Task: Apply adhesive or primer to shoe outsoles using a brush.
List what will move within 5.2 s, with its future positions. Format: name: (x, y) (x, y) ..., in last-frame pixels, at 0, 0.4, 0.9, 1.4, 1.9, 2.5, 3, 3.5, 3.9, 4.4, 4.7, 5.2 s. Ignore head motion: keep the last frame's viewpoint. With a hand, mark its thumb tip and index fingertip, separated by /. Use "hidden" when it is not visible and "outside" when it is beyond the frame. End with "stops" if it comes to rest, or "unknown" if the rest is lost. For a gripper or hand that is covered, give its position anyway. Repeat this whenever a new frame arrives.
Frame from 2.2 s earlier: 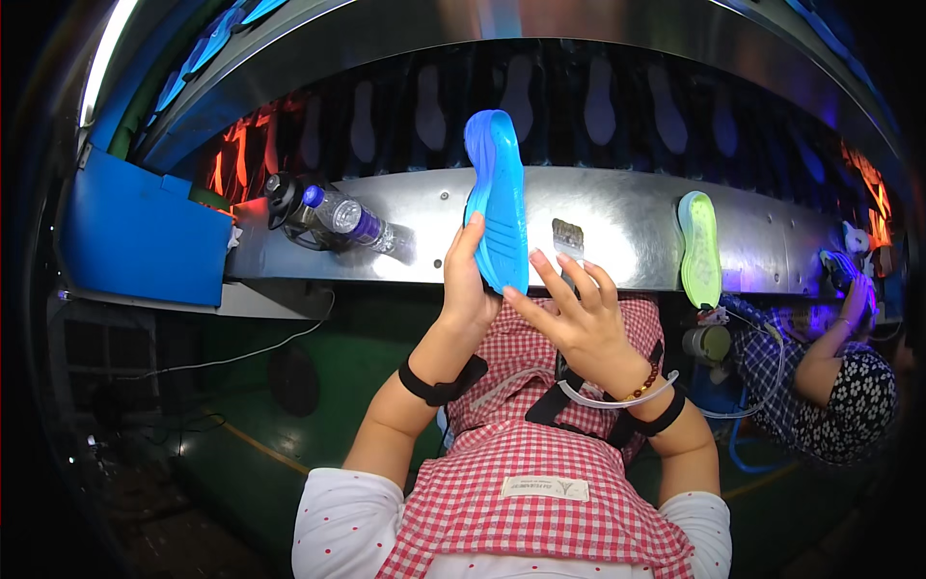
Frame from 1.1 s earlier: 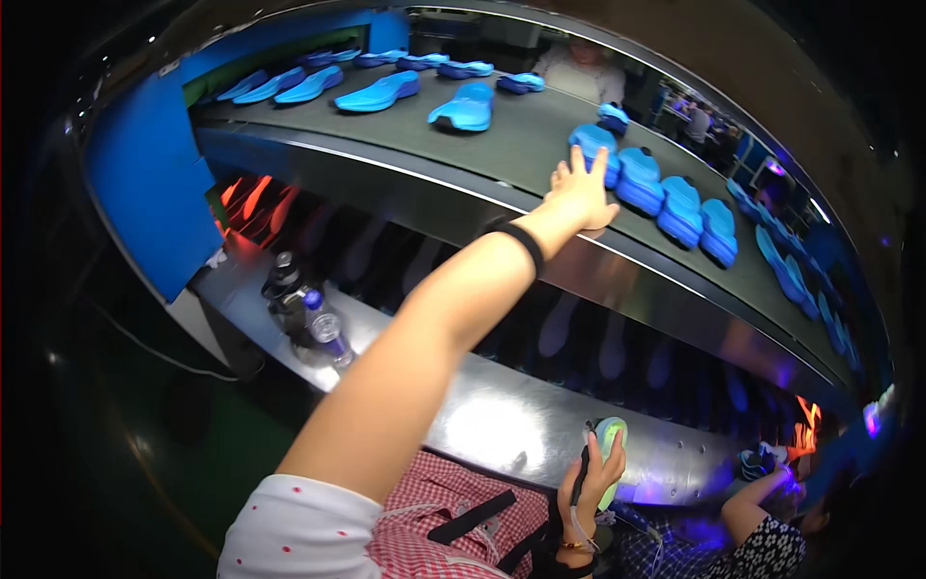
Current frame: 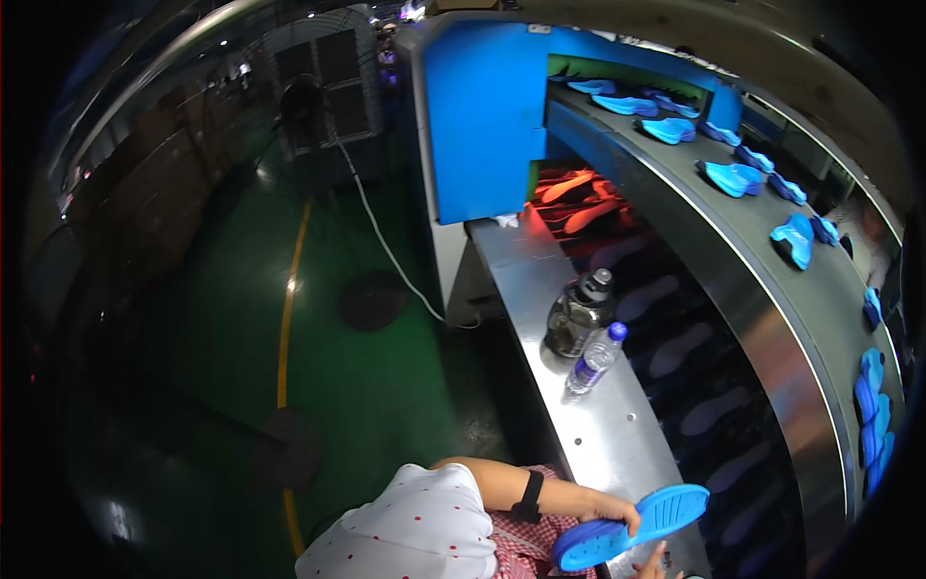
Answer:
black-handled glue brush: hidden hidden outside (675, 549) (632, 552) (665, 576) outside outside (646, 574) outside outside outside
blue shoe outsole: (632, 527) (630, 540) (637, 524) (623, 542) (628, 511) (644, 526) (658, 470) (664, 460) (705, 475) (678, 550) (651, 559) (644, 543)
left hand: (647, 531)/(657, 539) (641, 541)/(648, 543) (642, 478)/(664, 514) (638, 482)/(658, 538) (632, 462)/(654, 496) (656, 467)/(681, 517) (628, 423)/(697, 461) (634, 403)/(704, 441) (658, 474)/(684, 498) (657, 511)/(655, 536) (654, 531)/(645, 545) (640, 486)/(637, 516)
right hand: (644, 578)/(662, 561) (642, 561)/(658, 542) outside/(689, 576) (675, 553)/(681, 541) (624, 551)/(638, 537) (639, 578)/(654, 562) outside outside/(638, 577) outside/(655, 567) outside outside outside

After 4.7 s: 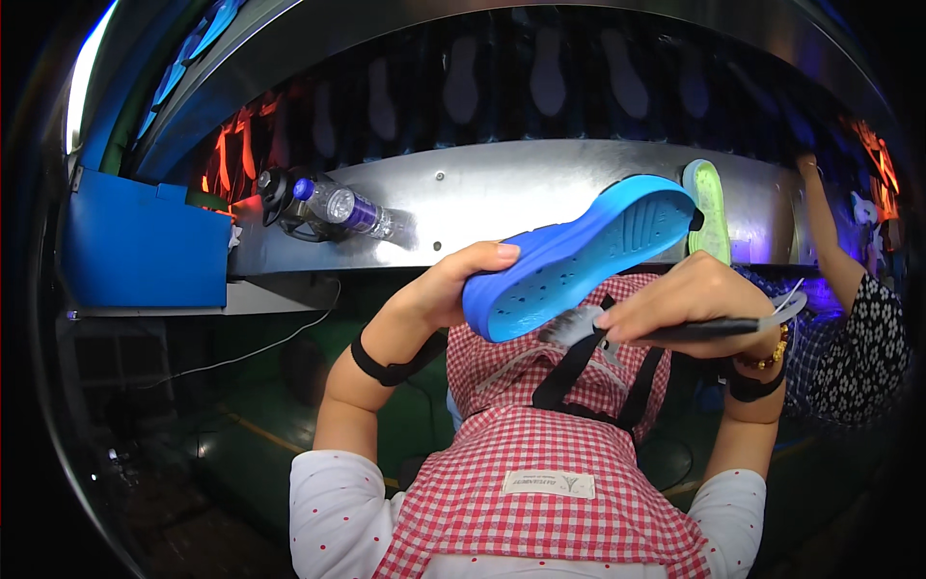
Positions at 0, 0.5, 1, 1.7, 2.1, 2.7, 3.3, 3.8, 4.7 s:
black-handled glue brush: (651, 331) (650, 314) (640, 347) (619, 334) (606, 327) (613, 291) (585, 289) (598, 309) (633, 326)
blue shoe outsole: (582, 258) (553, 255) (501, 233) (485, 236) (475, 229) (447, 207) (520, 152) (535, 147) (575, 266)
left hand: (520, 253)/(564, 248) (448, 244)/(514, 245) (406, 202)/(480, 188) (391, 210)/(475, 170) (369, 212)/(461, 160) (331, 193)/(435, 126) (440, 207)/(520, 180) (440, 197)/(508, 171) (527, 250)/(550, 257)
right hand: (636, 340)/(615, 327) (648, 328)/(634, 314) (627, 354)/(619, 332) (599, 339)/(589, 320) (585, 345)/(572, 320) (619, 317)/(606, 291) (585, 311)/(576, 281) (591, 341)/(577, 316) (635, 335)/(614, 328)

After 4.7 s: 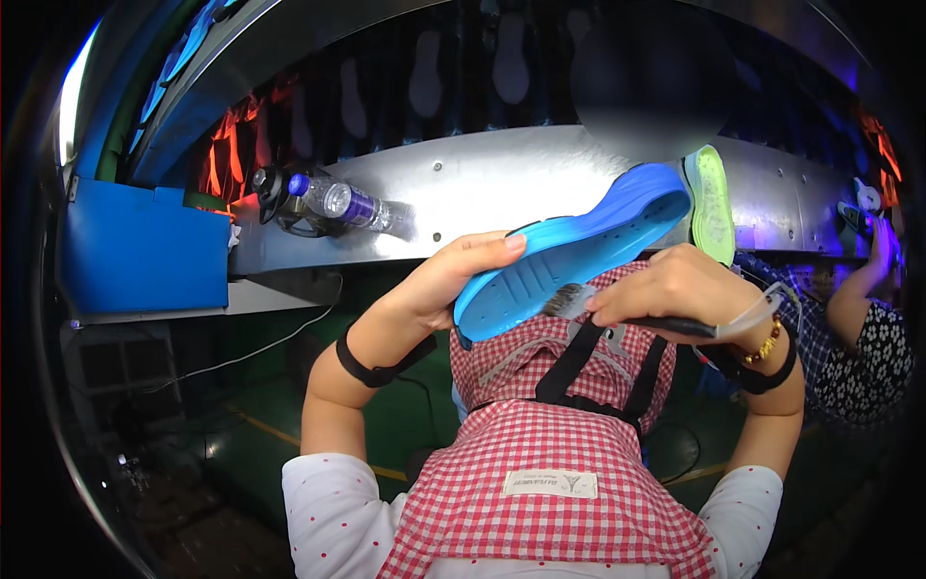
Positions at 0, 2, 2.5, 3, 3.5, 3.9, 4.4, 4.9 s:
black-handled glue brush: (634, 314) (687, 215) (692, 209) (718, 199) (613, 175) (577, 232) (605, 267) (623, 259)
blue shoe outsole: (573, 253) outside outside outside outside hidden hidden hidden
blue shoe outsole: hidden outside outside outside (558, 241) (542, 230) (547, 229) (473, 181)
left hand: (520, 238)/(545, 245) outside outside (387, 99)/(436, 75) (479, 202)/(578, 197) (469, 206)/(530, 186) (460, 194)/(549, 169) (384, 196)/(502, 135)
right hand: (636, 324)/(614, 317) (685, 221)/(676, 206) (682, 218)/(683, 192) (718, 207)/(719, 183) (608, 174)/(599, 159) (564, 239)/(557, 218) (586, 289)/(569, 258) (606, 278)/(594, 255)

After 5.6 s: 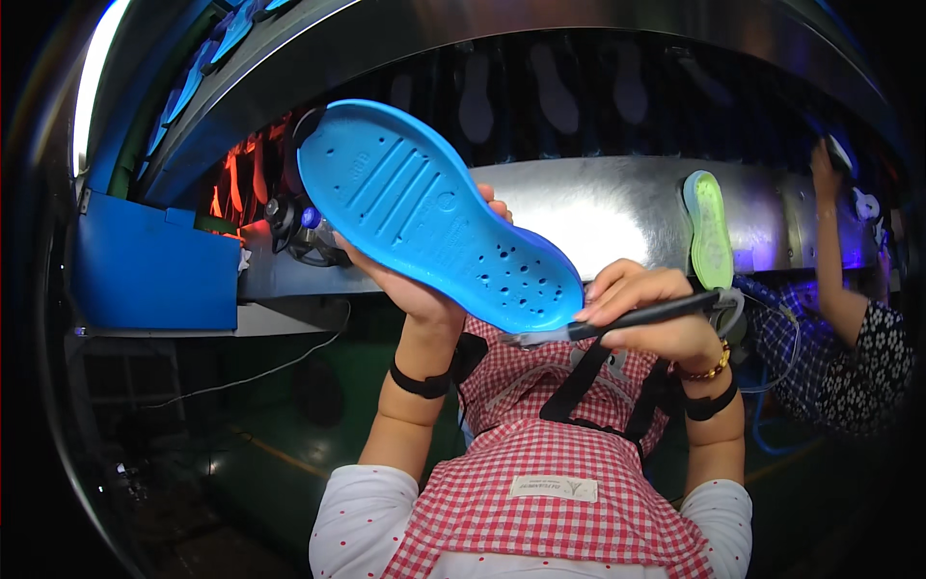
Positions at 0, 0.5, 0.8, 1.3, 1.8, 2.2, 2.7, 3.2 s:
black-handled glue brush: (611, 320) (617, 331) (624, 362) (636, 328) (648, 268) (609, 289) (606, 340) (594, 338)
blue shoe outsole: (434, 220) (538, 168) (584, 209) (574, 281) (540, 257) (480, 245) (479, 250) (452, 228)
left hand: (336, 239)/(444, 164) (447, 234)/(521, 204) (470, 235)/(538, 225) (506, 261)/(550, 267) (411, 252)/(479, 248) (420, 213)/(507, 188) (401, 237)/(483, 195) (359, 243)/(460, 174)
right hand: (602, 334)/(590, 312) (610, 350)/(594, 327) (611, 383)/(594, 366) (633, 348)/(616, 334) (642, 291)/(640, 267) (595, 306)/(584, 279) (588, 357)/(577, 340) (580, 359)/(566, 337)

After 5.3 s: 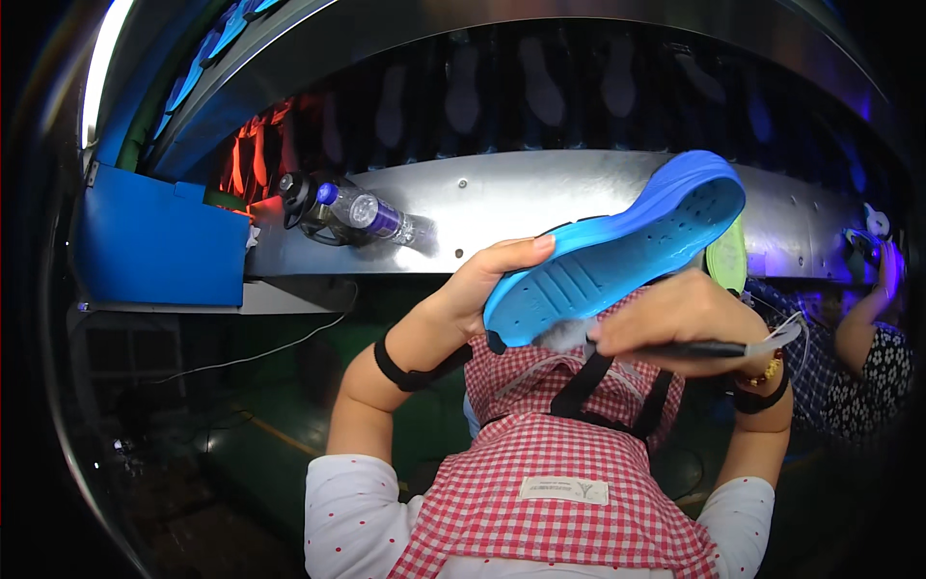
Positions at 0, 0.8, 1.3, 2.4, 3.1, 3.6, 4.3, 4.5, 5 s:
black-handled glue brush: (644, 345) (674, 320) (629, 288) (650, 201) (634, 280) (687, 253) (749, 248) (759, 260) (743, 247)
blue shoe outsole: (615, 253) (580, 262) (588, 223) (565, 233) (546, 179) outside stops
left hand: (550, 231)/(593, 238) (536, 257)/(547, 261) (519, 231)/(560, 224) (527, 232)/(562, 230) (489, 193)/(533, 183) outside (605, 93)/(611, 53) (643, 220)/(650, 197) outside
right hand: (630, 363)/(614, 351) (671, 332)/(655, 316) (620, 296)/(607, 276) (639, 211)/(641, 192) (662, 279)/(627, 258) (680, 293)/(675, 278) (763, 267)/(755, 245) (781, 278)/(774, 261) (772, 268)/(755, 234)

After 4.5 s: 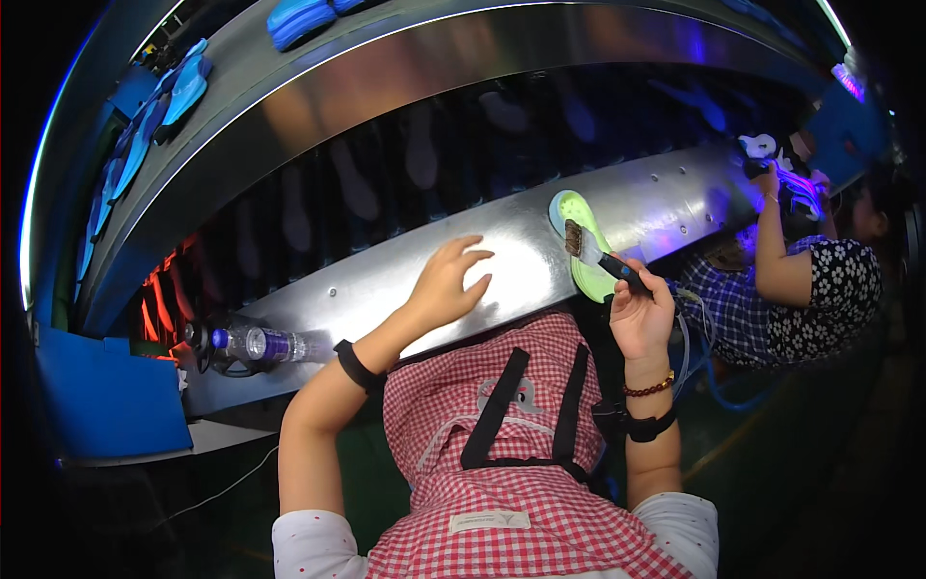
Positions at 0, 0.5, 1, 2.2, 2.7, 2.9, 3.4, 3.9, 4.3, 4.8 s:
black-handled glue brush: (613, 266) (592, 262) (590, 271) (426, 308) (436, 316) (444, 392) (450, 386) (469, 353) (456, 367) (473, 416)
blue shoe outsole: (301, 20) (301, 20) (255, 67) (437, 339) (418, 350) (399, 355) (337, 343) (303, 339) (304, 313) (404, 277)
left hand: (484, 278)/(485, 253) (336, 50)/(305, 21) (209, 77)/(208, 96) (366, 330)/(422, 294) (337, 337)/(404, 300) (323, 340)/(395, 298) (275, 363)/(332, 293) (234, 380)/(280, 292) (262, 368)/(319, 284) (335, 346)/(391, 304)
right hand: (645, 272)/(632, 260) (630, 268)/(602, 243) (596, 276)/(594, 255) (417, 317)/(410, 302) (433, 344)/(418, 325) (439, 398)/(413, 382) (454, 394)/(430, 379) (474, 383)/(454, 364) (469, 377)/(451, 359) (481, 434)/(461, 425)

